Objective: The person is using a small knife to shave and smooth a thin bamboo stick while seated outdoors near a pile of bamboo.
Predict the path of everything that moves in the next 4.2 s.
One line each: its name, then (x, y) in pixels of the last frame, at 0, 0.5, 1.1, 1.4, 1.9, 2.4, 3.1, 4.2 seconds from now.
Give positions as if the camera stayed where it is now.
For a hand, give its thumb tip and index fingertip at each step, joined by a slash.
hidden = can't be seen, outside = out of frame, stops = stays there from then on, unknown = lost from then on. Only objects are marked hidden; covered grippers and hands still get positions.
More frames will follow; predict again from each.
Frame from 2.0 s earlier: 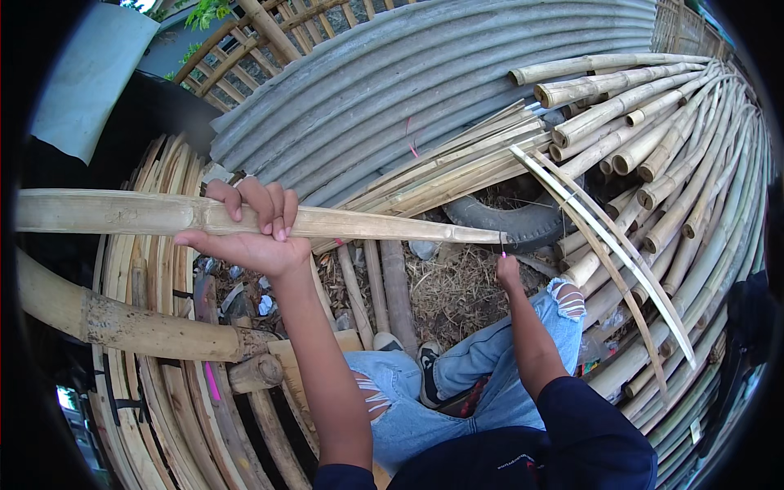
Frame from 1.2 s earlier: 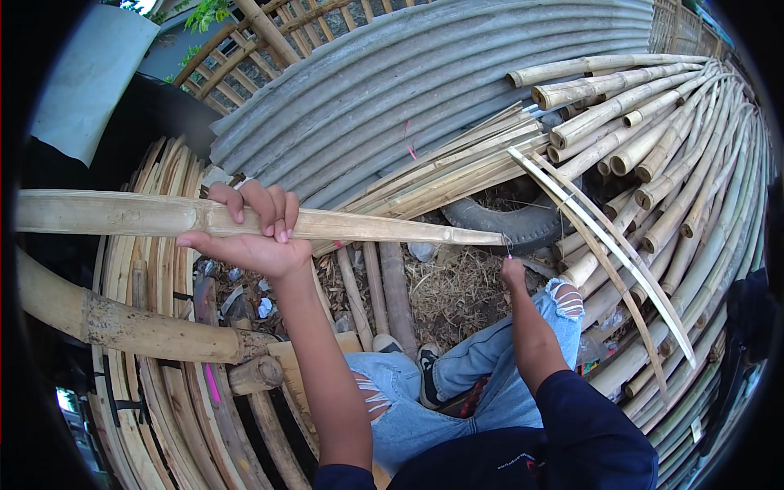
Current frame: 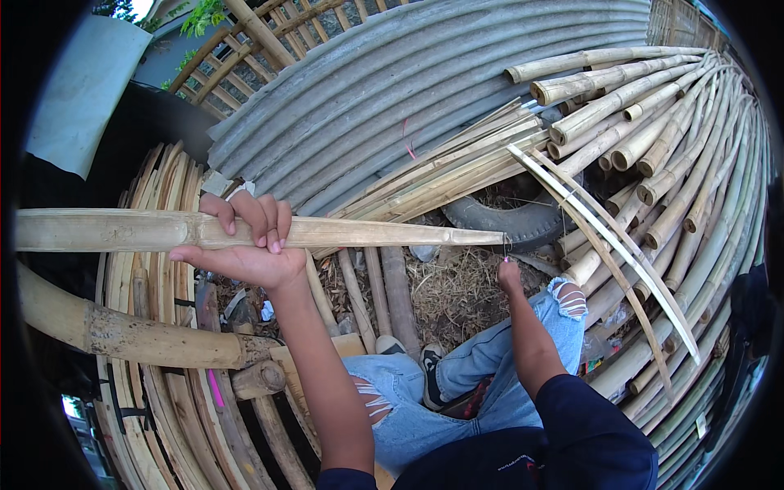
flat split bamboo stick: (309, 232) (302, 237) (302, 233) (304, 232) (305, 241) (298, 251) (294, 244) (288, 246)
small pink-handled knife: (506, 255) (497, 253) (510, 256) (511, 255) (509, 255) (505, 258) (448, 258) (433, 246)
left hand: (163, 257)/(229, 222) (163, 266)/(228, 229) (164, 253)/(232, 221) (168, 255)/(233, 223) (172, 264)/(223, 236) (158, 279)/(205, 252) (167, 271)/(215, 241) (167, 274)/(231, 237)
right hand: (501, 262)/(501, 267) (496, 261)/(497, 267) (508, 261)/(509, 268) (507, 262)/(509, 268) (505, 261)/(507, 269) (500, 271)/(504, 274) (447, 260)/(450, 265) (436, 257)/(440, 270)

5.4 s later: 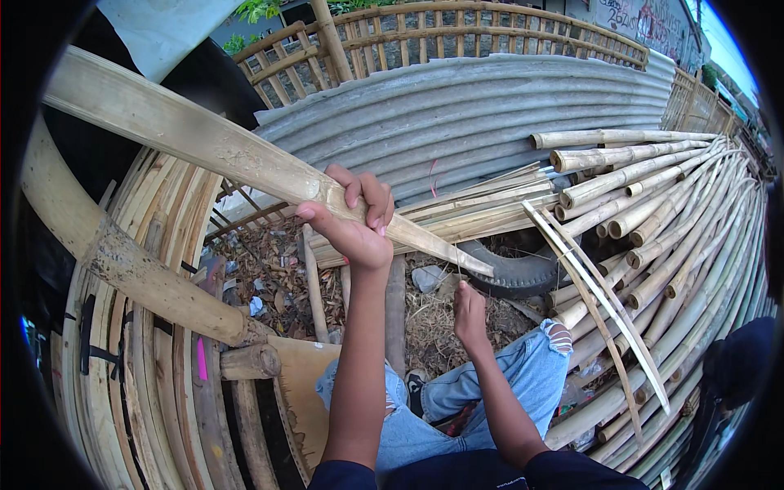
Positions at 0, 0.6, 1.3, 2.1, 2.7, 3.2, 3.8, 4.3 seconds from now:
flat split bamboo stick: (343, 202) (312, 173) (375, 225) (379, 221) (381, 225) (383, 231) (370, 219) (377, 224)
small pink-handled knife: (461, 277) (443, 289) (422, 270) (426, 266) (405, 276) (491, 275) (456, 273) (479, 293)
left hand: (285, 214)/(354, 200) (325, 163)/(343, 181) (300, 165)/(318, 193) (298, 154)/(315, 189) (292, 149)/(305, 182) (294, 155)/(312, 190) (283, 151)/(296, 181) (290, 157)/(309, 190)
right hand: (469, 280)/(465, 302) (450, 290)/(449, 312) (427, 275)/(422, 288) (433, 274)/(431, 288) (412, 289)/(413, 302) (489, 285)/(481, 301) (457, 277)/(457, 287) (472, 296)/(468, 309)

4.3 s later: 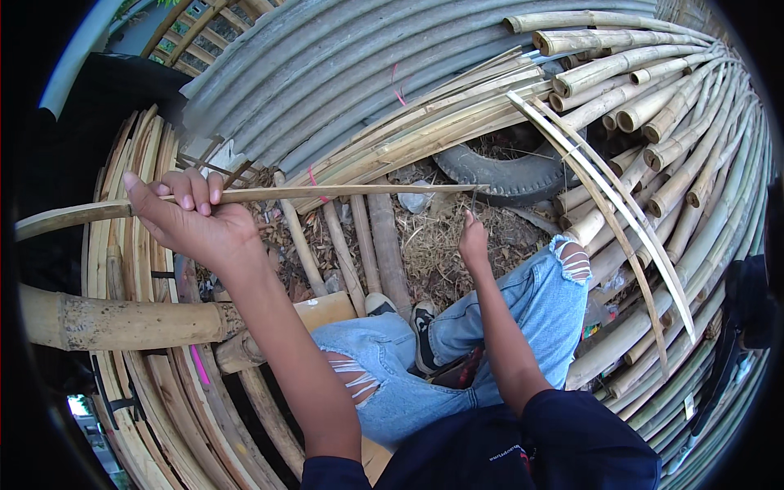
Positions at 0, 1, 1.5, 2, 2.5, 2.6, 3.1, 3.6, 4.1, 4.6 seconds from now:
flat split bamboo stick: (266, 194) (258, 185) (238, 185) (340, 33) outside outside (221, 179) (124, 267) (198, 237) (183, 246)
small pink-handled knife: (469, 209) (442, 202) (492, 211) (430, 83) (442, 38) (440, 30) (436, 84) (373, 233) (377, 220) (447, 225)
left hand: (126, 179)/(166, 196) (112, 172)/(158, 186) (139, 169)/(176, 179) unknown
right hand: (461, 215)/(461, 230) (454, 204)/(450, 221) (489, 214)/(481, 233) (412, 131)/(425, 123) (385, 61)/(410, 69) (369, 46)/(396, 55) (394, 62)/(407, 79) (376, 235)/(379, 263) (376, 235)/(380, 250) (452, 233)/(449, 256)

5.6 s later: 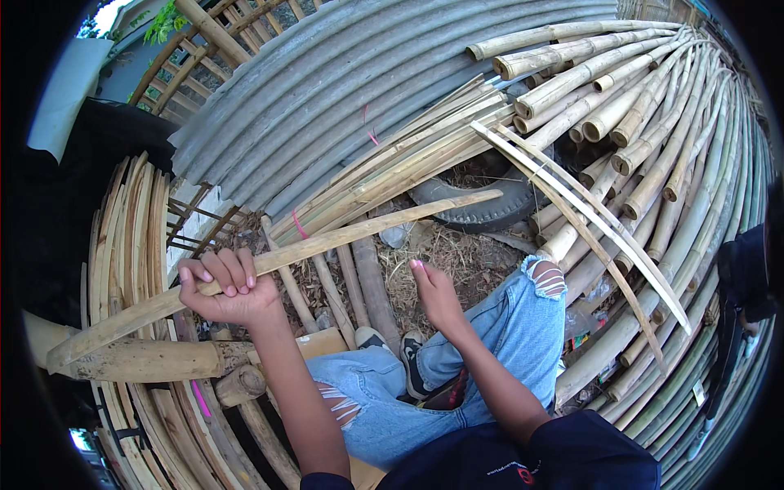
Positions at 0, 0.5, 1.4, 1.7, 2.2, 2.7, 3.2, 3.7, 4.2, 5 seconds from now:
flat split bamboo stick: (288, 255) (294, 253) (285, 252) (295, 246) (289, 242) (284, 251) (274, 254) (254, 251) (210, 205) (166, 300)
small pink-handled knife: (413, 257) (413, 269) (483, 229) (500, 229) (451, 207) (456, 228) (472, 225) (479, 223) (376, 237) (344, 218)
left hand: (180, 268)/(206, 278) (177, 262)/(200, 274) (193, 253)/(212, 269) (199, 250)/(219, 264) (211, 242)/(227, 256) (185, 263)/(203, 275) (186, 261)/(201, 271) (173, 252)/(198, 259) (95, 304)/(126, 220) unknown
right hand: (419, 262)/(422, 280) (410, 283)/(420, 294) (483, 233)/(477, 247) (494, 230)/(484, 245) (455, 214)/(456, 228) (459, 231)/(458, 246) (474, 227)/(474, 243) (466, 223)/(471, 230) (351, 265)/(368, 248) (345, 234)/(358, 254)

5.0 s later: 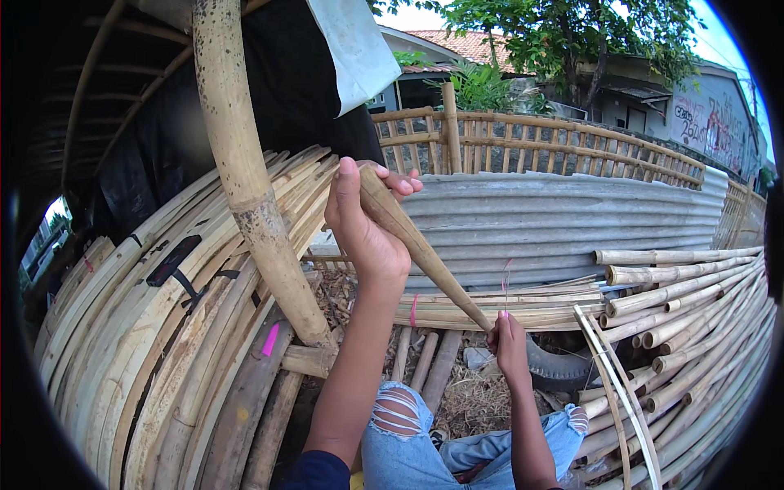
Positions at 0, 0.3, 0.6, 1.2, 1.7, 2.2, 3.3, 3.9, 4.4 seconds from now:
flat split bamboo stick: (429, 261) (452, 277) (467, 312) (509, 298) (515, 297) (506, 284) (414, 301) (442, 277) (412, 297)
small pink-handled knife: (505, 306) (476, 278) (487, 303) (502, 315) (478, 319) (470, 327) (453, 345) (476, 390) (492, 368)
left hand: (341, 164)/(377, 177) (412, 211)/(427, 214) (434, 264)/(445, 277) (500, 223)/(477, 254) (479, 212)/(461, 246) (456, 190)/(453, 213) (318, 162)/(312, 179) (406, 217)/(404, 213) (346, 199)/(348, 211)
right hand: (501, 314)/(495, 332) (484, 295)/(474, 337) (489, 318)/(473, 348) (499, 324)/(486, 346) (478, 331)/(464, 347) (475, 335)/(464, 350) (467, 344)/(457, 356) (476, 391)/(468, 404) (490, 371)/(482, 387)

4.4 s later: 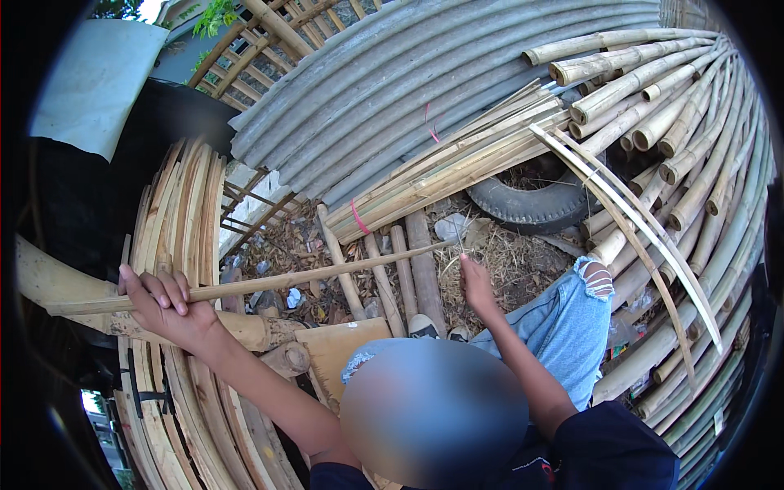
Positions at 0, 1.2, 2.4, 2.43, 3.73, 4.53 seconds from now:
flat split bamboo stick: (276, 282) (326, 277) (261, 221) (266, 217) (520, 182) (577, 234)
small pink-handled knife: (463, 251) (446, 263) (481, 259) (484, 254) (719, 97) (707, 177)
left hand: (123, 270)/(135, 276) (154, 265)/(165, 281) (208, 182)/(212, 194) (216, 166)/(219, 180) (570, 208)/(529, 171) (623, 259)/(583, 214)
right hand: (461, 257)/(463, 278) (449, 264)/(452, 279) (484, 263)/(485, 281) (486, 258)/(488, 277) (701, 136)/(684, 168) (708, 202)/(735, 201)

